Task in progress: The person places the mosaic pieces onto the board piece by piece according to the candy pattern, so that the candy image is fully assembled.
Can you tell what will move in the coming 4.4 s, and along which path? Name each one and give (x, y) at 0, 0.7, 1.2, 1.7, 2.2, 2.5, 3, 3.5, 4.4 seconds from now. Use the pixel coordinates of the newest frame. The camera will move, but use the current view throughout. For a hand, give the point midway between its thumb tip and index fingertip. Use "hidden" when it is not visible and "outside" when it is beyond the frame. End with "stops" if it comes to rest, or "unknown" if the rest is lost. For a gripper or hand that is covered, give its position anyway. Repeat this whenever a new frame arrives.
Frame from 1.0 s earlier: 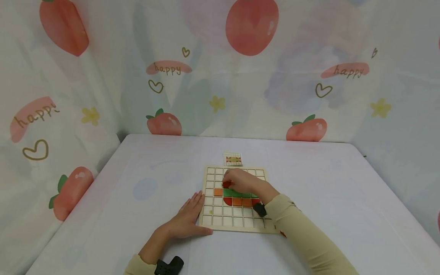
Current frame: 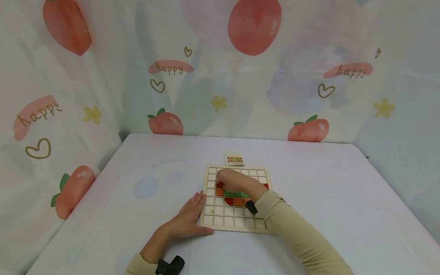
right hand: (227, 186) (229, 188) (229, 187) (232, 186) (246, 190) (254, 195) (269, 202) (286, 213) (292, 230)

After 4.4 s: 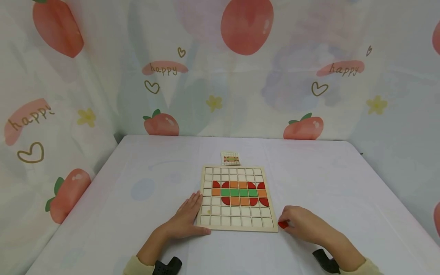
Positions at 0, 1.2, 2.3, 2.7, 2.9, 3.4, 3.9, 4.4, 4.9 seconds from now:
red quarter-circle mosaic piece: (283, 225) (289, 218) (263, 200) (251, 198) (243, 199) (234, 199) (228, 200) (223, 200) (218, 200)
right hand: (288, 228) (292, 220) (267, 203) (254, 201) (247, 202) (238, 202) (233, 203) (228, 202) (223, 202)

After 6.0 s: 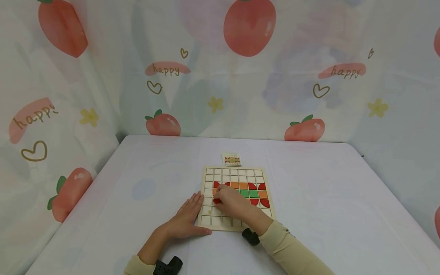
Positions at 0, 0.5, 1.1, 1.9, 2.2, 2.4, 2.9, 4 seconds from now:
right hand: (222, 203) (221, 204) (221, 206) (221, 204) (222, 203) (222, 202) (222, 202) (275, 203)

